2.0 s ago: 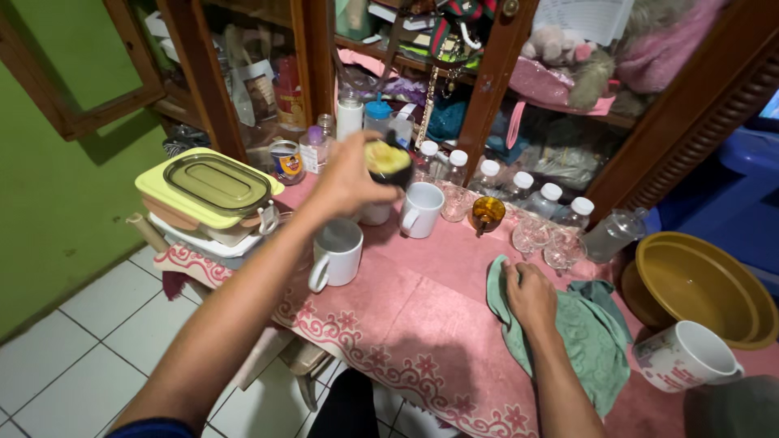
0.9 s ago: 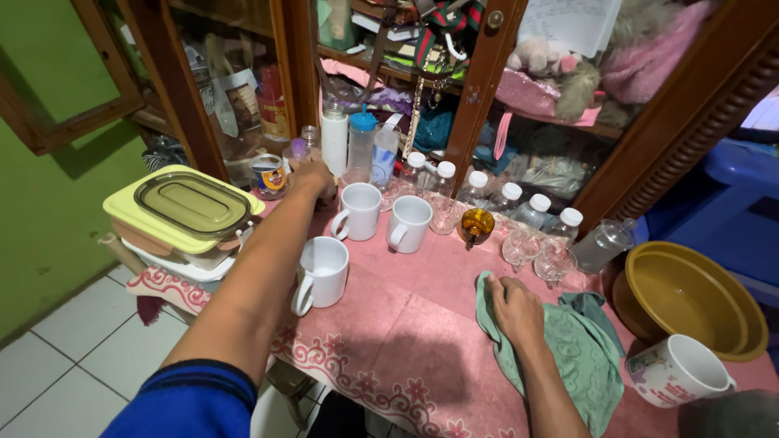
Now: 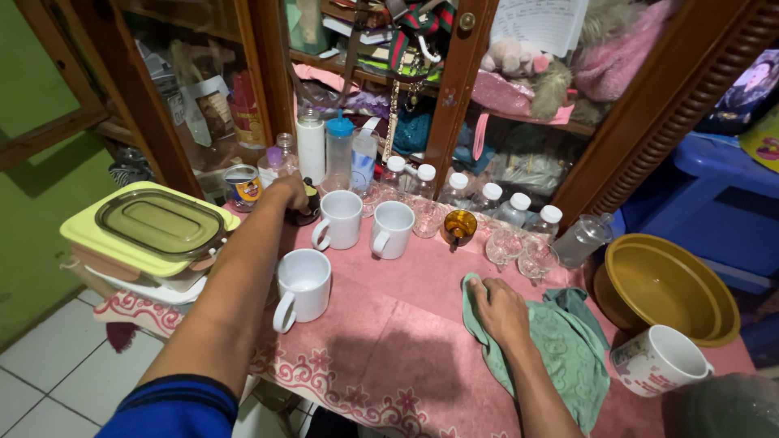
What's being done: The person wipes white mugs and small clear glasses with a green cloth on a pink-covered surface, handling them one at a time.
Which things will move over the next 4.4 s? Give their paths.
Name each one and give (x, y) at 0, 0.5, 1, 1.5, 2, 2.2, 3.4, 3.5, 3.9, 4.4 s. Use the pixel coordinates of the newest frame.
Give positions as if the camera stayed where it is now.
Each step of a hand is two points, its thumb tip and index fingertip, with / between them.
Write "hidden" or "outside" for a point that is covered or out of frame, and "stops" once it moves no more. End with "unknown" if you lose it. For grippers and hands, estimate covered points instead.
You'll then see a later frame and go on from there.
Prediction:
plain white mug: (303, 286) (303, 286) (303, 286) (317, 283) (438, 307) (473, 296) (481, 291) (484, 293) (482, 288) (485, 283)
large light green cloth: (559, 350) (559, 350) (560, 368) (615, 423) stops
small dark teal cloth: (572, 303) (572, 303) (572, 303) (572, 303) (575, 297) (563, 292) (492, 259) (484, 268) (486, 270) (504, 295)
left hand: (308, 214)/(296, 178) (299, 209)/(296, 178) (324, 279)/(305, 258) (314, 290)/(312, 282) (463, 283)/(451, 289) (497, 267)/(490, 281) (479, 267)/(493, 265) (476, 269)/(492, 266) (486, 274)/(495, 274) (487, 261)/(494, 267)
right hand: (473, 281)/(482, 292) (475, 286)/(482, 291) (475, 321)/(501, 304) (535, 388)/(553, 370) (551, 312)/(561, 314) (575, 307)/(580, 299) (517, 281)/(511, 272) (509, 281)/(497, 269) (493, 258)/(507, 261) (518, 268)/(511, 275)

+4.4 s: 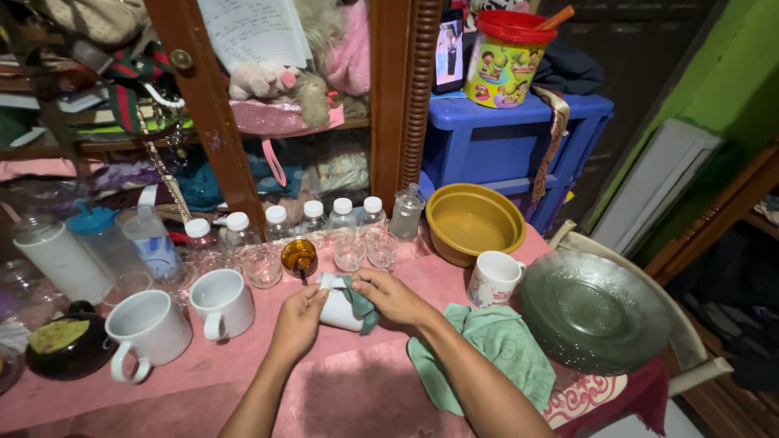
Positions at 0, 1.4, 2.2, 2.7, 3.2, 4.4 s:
plain white mug: (341, 305) (308, 304) (313, 323) (319, 303) (333, 313) (296, 282)
small dark teal cloth: (363, 305) (336, 310) (321, 296) (335, 301) (340, 283) (302, 300)
left hand: (325, 292)/(336, 291) (285, 287)/(300, 290) (302, 285)/(309, 288) (316, 288)/(311, 276) (327, 304)/(316, 271) (264, 293)/(285, 278)
right hand: (353, 285)/(352, 292) (343, 309)/(336, 306) (321, 312)/(323, 276) (336, 304)/(334, 273) (341, 277)/(341, 252) (305, 327)/(286, 298)

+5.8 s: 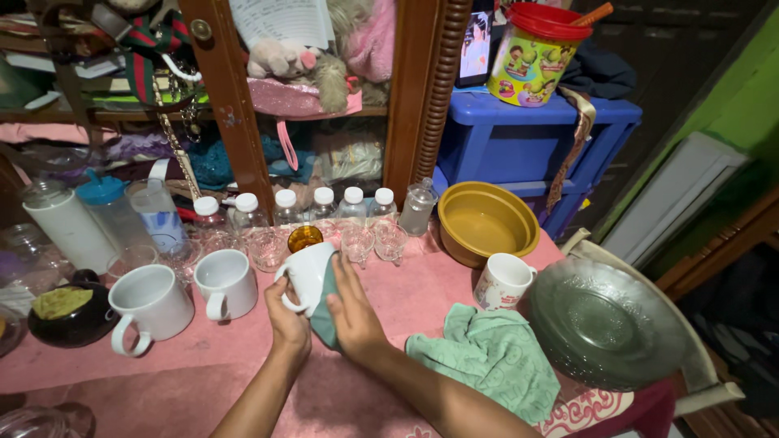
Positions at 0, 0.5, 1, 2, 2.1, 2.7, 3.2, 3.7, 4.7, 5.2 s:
plain white mug: (310, 275) (337, 288) (336, 279) (343, 302) (345, 304) (345, 292) (369, 280) (354, 297) (346, 290) (337, 289)
small dark teal cloth: (326, 307) (361, 301) (353, 288) (356, 284) (364, 283) (364, 291) (384, 283) (370, 280) (366, 284) (353, 267)
left hand: (283, 280)/(299, 262) (293, 284)/(312, 262) (300, 271)/(318, 269) (307, 269)/(323, 290) (307, 269)/(329, 287) (305, 264)/(326, 280) (352, 282)/(345, 268) (350, 285)/(355, 280) (332, 280)/(340, 265) (324, 276)/(328, 256)
right hand: (335, 294)/(343, 256) (370, 268)/(358, 252) (349, 281)/(370, 240) (368, 265)/(368, 236) (379, 259)/(365, 238) (365, 265)/(365, 239) (389, 249)/(384, 250) (367, 271)/(384, 245) (374, 257)/(371, 237) (363, 269)/(369, 235)

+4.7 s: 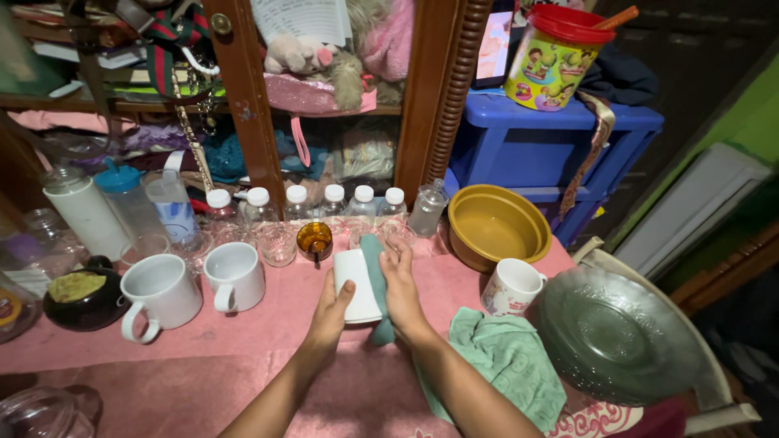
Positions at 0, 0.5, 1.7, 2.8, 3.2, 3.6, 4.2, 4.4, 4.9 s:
plain white mug: (355, 287) (347, 285) (347, 289) (327, 262) (350, 273) (353, 280) (338, 274) (335, 271) (352, 279)
small dark teal cloth: (376, 282) (363, 264) (364, 264) (388, 261) (350, 295) (360, 298) (353, 287) (346, 288) (378, 300)
left hand: (343, 276)/(350, 262) (334, 272)/(339, 253) (344, 277)/(343, 257) (346, 287)/(307, 237) (357, 304)/(344, 252) (360, 308)/(348, 251) (307, 261)/(343, 269) (301, 258)/(338, 264) (347, 286)/(333, 251)
right hand: (385, 255)/(383, 235) (374, 267)/(381, 233) (374, 274)/(376, 239) (409, 250)/(380, 249) (353, 300)/(356, 299) (356, 293)/(359, 308) (350, 308)/(356, 287) (354, 305)/(356, 286) (389, 263)/(365, 271)

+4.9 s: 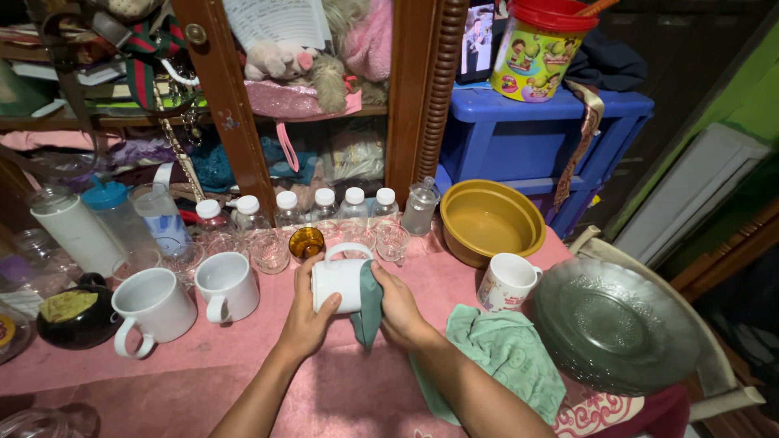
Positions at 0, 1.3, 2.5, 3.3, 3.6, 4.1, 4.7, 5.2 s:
plain white mug: (340, 285) (342, 288) (350, 284) (351, 285) (340, 283) (311, 274) (309, 281) (339, 291)
large light green cloth: (502, 359) (502, 359) (502, 359) (502, 359) (502, 359) (502, 359) (503, 368) (517, 377)
small dark teal cloth: (368, 304) (367, 283) (376, 305) (378, 314) (389, 272) (416, 312) stops
left hand: (335, 292)/(320, 258) (312, 276)/(333, 279) (347, 306)/(328, 259) (355, 312)/(330, 267) (340, 302)/(315, 266) (297, 281)/(288, 269) (277, 285)/(307, 278) (309, 291)/(314, 273)
right hand: (377, 266)/(353, 276) (361, 287)/(352, 304) (382, 264)/(361, 281) (390, 259)/(369, 269) (401, 247)/(392, 264) (402, 294)/(411, 298) (420, 422)/(441, 388) (451, 364)/(450, 364)

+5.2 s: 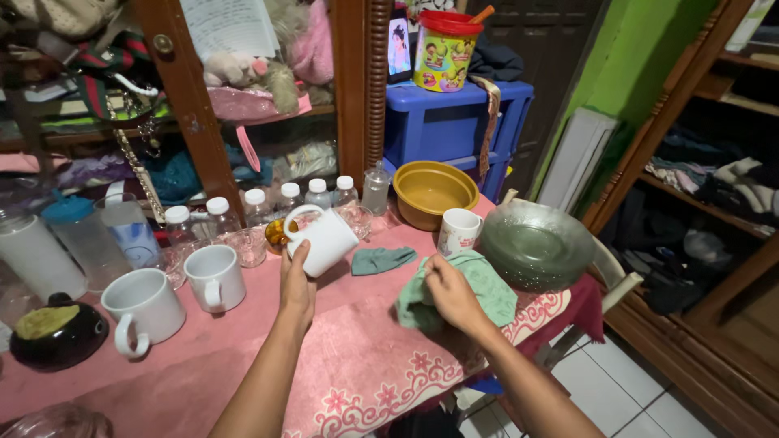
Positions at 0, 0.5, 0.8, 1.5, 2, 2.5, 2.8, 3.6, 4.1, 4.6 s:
plain white mug: (325, 242) (328, 250) (326, 250) (320, 261) (315, 249) (303, 251) (304, 252) (295, 254) (299, 256) (306, 255)
large light green cloth: (472, 290) (407, 283) (416, 281) (408, 289) (400, 287) (386, 286) (385, 287) (388, 285) (401, 283) (423, 274)
left hand: (302, 242)/(299, 234) (330, 254)/(306, 220) (343, 264)/(321, 218) (336, 260)/(310, 223) (321, 240)/(314, 240) (280, 235)/(292, 240) (275, 237)/(293, 239) (266, 240)/(273, 243) (270, 242)/(280, 241) (275, 240)/(291, 238)
right hand: (424, 275)/(423, 277) (386, 239)/(383, 244) (353, 252)/(348, 231) (353, 255)/(345, 261) (353, 251)/(337, 255) (379, 236)/(371, 229) (382, 233)/(367, 232) (379, 330)/(369, 325) (412, 303)/(419, 305) (376, 267)/(383, 269)

